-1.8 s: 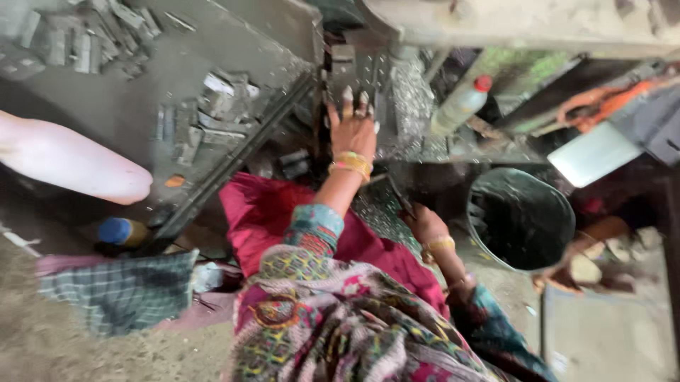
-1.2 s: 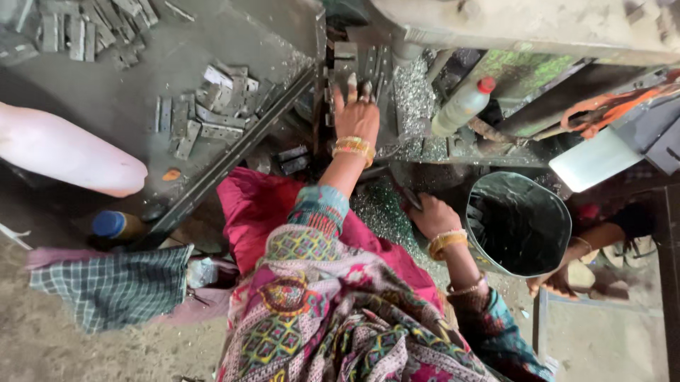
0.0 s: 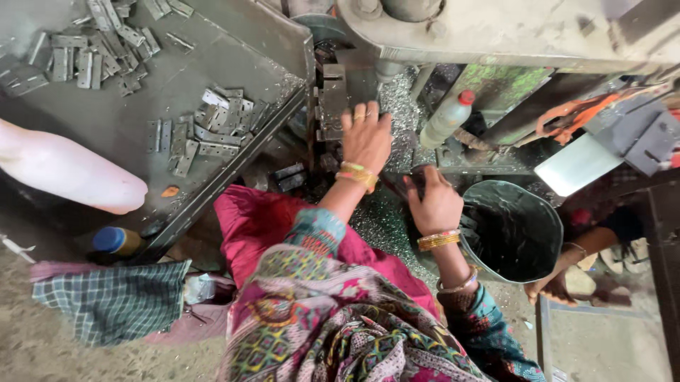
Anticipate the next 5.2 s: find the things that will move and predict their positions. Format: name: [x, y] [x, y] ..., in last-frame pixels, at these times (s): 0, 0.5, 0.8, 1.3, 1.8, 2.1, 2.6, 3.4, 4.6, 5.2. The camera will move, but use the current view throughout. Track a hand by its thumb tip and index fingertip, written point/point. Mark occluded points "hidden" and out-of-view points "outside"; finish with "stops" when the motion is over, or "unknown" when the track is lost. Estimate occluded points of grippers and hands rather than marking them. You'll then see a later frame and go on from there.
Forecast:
dark metal lever handle: [395, 187] [400, 187] [397, 204] [398, 205] [406, 195] [398, 206] [395, 183] [402, 185] [397, 207] [393, 205]
steel hinge: hidden hidden hidden hidden hidden hidden [230, 112] [372, 128] hidden hidden
left hand: [385, 134]/[384, 122] [378, 137]/[366, 121] [369, 127]/[364, 120] [363, 124]/[361, 118] [369, 121]/[366, 108] [366, 114]/[366, 95] [248, 123]/[232, 112] [381, 142]/[372, 125] [369, 112]/[367, 96] [368, 112]/[365, 100]
right hand: [407, 178]/[424, 174] [404, 205]/[422, 193] [398, 220]/[409, 222] [404, 223]/[412, 225] [405, 217]/[420, 219] [394, 225]/[406, 224] [413, 176]/[427, 169] [411, 176]/[429, 175] [410, 210]/[420, 221] [401, 211]/[406, 225]

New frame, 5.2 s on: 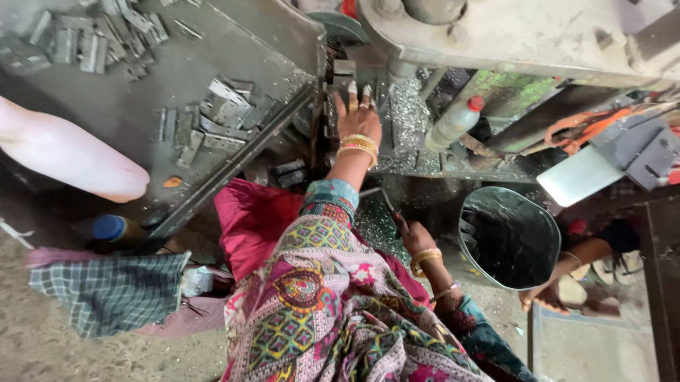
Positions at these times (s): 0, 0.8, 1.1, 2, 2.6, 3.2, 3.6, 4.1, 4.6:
dark metal lever handle: [390, 208] [403, 187] [398, 193] [394, 199] [404, 189] [415, 197] [415, 197] [395, 183] [396, 185]
steel hinge: hidden hidden hidden [256, 107] [255, 95] [415, 137] [411, 137] hidden hidden
left hand: [371, 113]/[369, 101] [376, 148]/[375, 135] [372, 132]/[367, 128] [369, 111]/[365, 98] [271, 106]/[262, 91] [420, 145]/[416, 134] [412, 139]/[407, 129] [382, 135]/[369, 119] [380, 127]/[370, 114]
right hand: [398, 215]/[402, 229] [419, 177]/[431, 181] [414, 191]/[427, 190] [404, 217]/[412, 222] [423, 184]/[440, 184] [426, 172]/[427, 175] [437, 173]/[431, 177] [411, 190]/[422, 201] [411, 199]/[415, 202]

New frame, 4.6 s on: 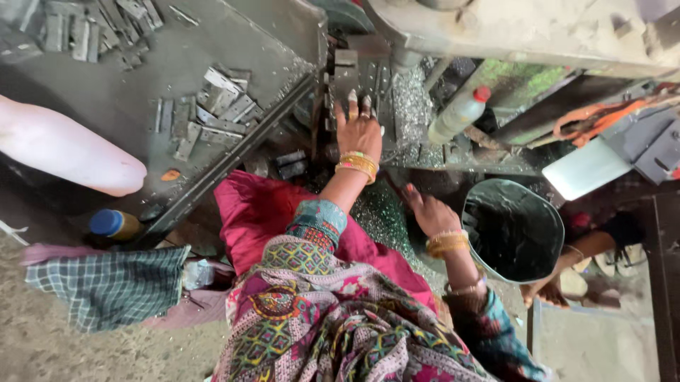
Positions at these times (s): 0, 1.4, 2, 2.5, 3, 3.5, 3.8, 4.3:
dark metal lever handle: [395, 187] [407, 187] [401, 183] [396, 196] [399, 190] [397, 202] [404, 210] [397, 200]
left hand: [380, 127]/[370, 114] [381, 163]/[374, 138] [375, 145]/[366, 142] [375, 127]/[370, 122] [375, 114]/[370, 106] [375, 118]/[371, 104] [375, 109]/[372, 99] [377, 99]/[374, 86]
right hand: [411, 201]/[415, 203] [432, 177]/[442, 176] [417, 181]/[433, 178] [412, 203]/[422, 213] [414, 212]/[425, 221] [407, 213]/[416, 218] [409, 215]/[422, 222] [404, 215]/[412, 215]

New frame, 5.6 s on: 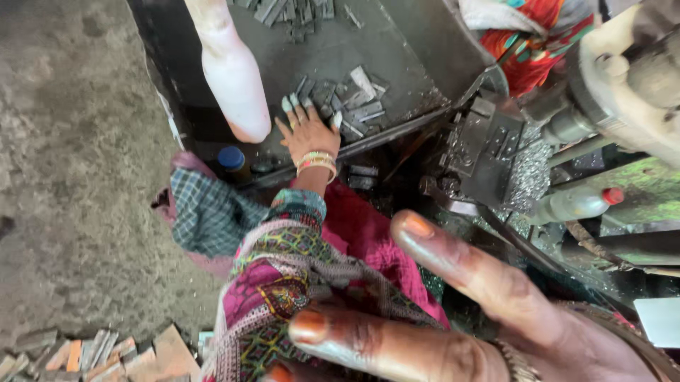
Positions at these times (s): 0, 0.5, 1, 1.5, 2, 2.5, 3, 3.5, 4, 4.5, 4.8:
dark metal lever handle: [499, 228] [499, 228] [499, 228] [499, 228] [499, 228] [498, 218] [500, 224] [502, 224] [506, 232] [536, 249] [536, 249]
steel hinge: hidden hidden hidden hidden hidden hidden [314, 103] [359, 145] [412, 196] [477, 257] [479, 294]
left hand: [337, 115]/[307, 99] [335, 115]/[306, 95] [333, 112]/[306, 93] [331, 116]/[307, 97] [332, 114]/[303, 93] [328, 116]/[313, 95] [331, 108]/[310, 99] [308, 101]/[305, 101] [295, 104]/[289, 89] [460, 255]/[460, 247] [457, 287]/[457, 283]

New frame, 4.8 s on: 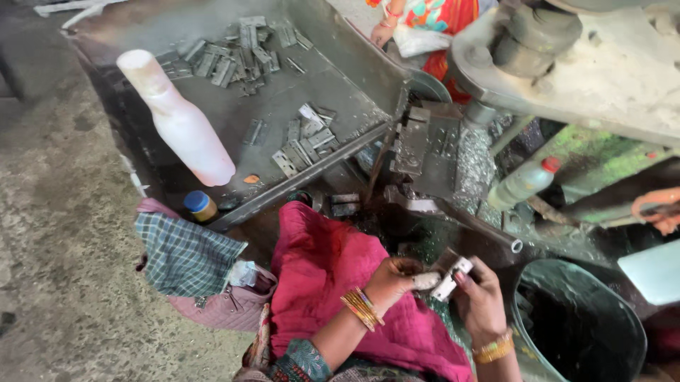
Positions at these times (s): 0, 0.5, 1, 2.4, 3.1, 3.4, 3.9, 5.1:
dark metal lever handle: [470, 221] [469, 203] [442, 214] [436, 242] [440, 212] [443, 209] [435, 240] [436, 247]
steel hinge: [450, 276] [430, 164] hidden hidden hidden hidden hidden hidden
left hand: [430, 275]/[431, 271] [431, 177]/[426, 164] [423, 168]/[418, 158] [426, 153]/[426, 145] [430, 181]/[430, 168] [437, 175]/[428, 173] [428, 164]/[422, 161] [426, 152]/[427, 139]
right hand: [456, 268]/[454, 260] [483, 216]/[496, 205] [457, 239]/[468, 232] [437, 264]/[447, 266] [456, 204]/[471, 206] [455, 213]/[472, 212] [440, 256]/[453, 250] [437, 268]/[449, 269]

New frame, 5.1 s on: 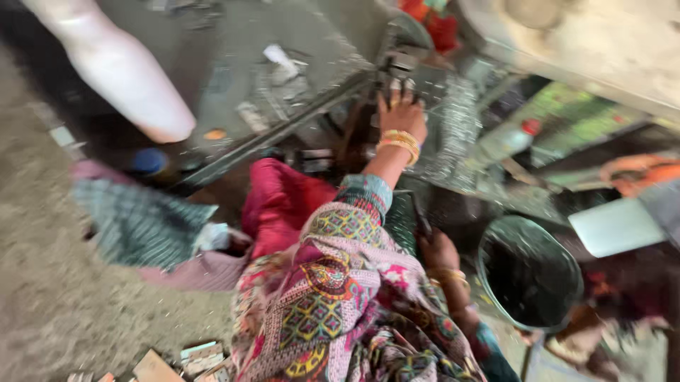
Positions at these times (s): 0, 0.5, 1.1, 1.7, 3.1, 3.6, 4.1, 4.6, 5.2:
dark metal lever handle: [419, 215] [429, 181] [436, 189] [436, 189] [412, 217] [415, 220] [412, 210] [417, 209] [428, 188]
steel hinge: [253, 117] [229, 103] [414, 137] [447, 166] hidden hidden hidden hidden hidden
left hand: [414, 115]/[416, 100] [246, 105]/[237, 96] [405, 141]/[417, 123] [435, 175]/[437, 163] [411, 138]/[406, 121] [407, 130]/[405, 115] [410, 123]/[410, 108] [416, 118]/[414, 108] [407, 173]/[405, 149]
right hand: [418, 236]/[430, 236] [453, 166]/[469, 169] [455, 170]/[463, 162] [455, 180]/[465, 175] [409, 235]/[423, 232] [411, 235]/[422, 235] [413, 233]/[425, 232] [417, 233]/[429, 234] [448, 177]/[463, 179]

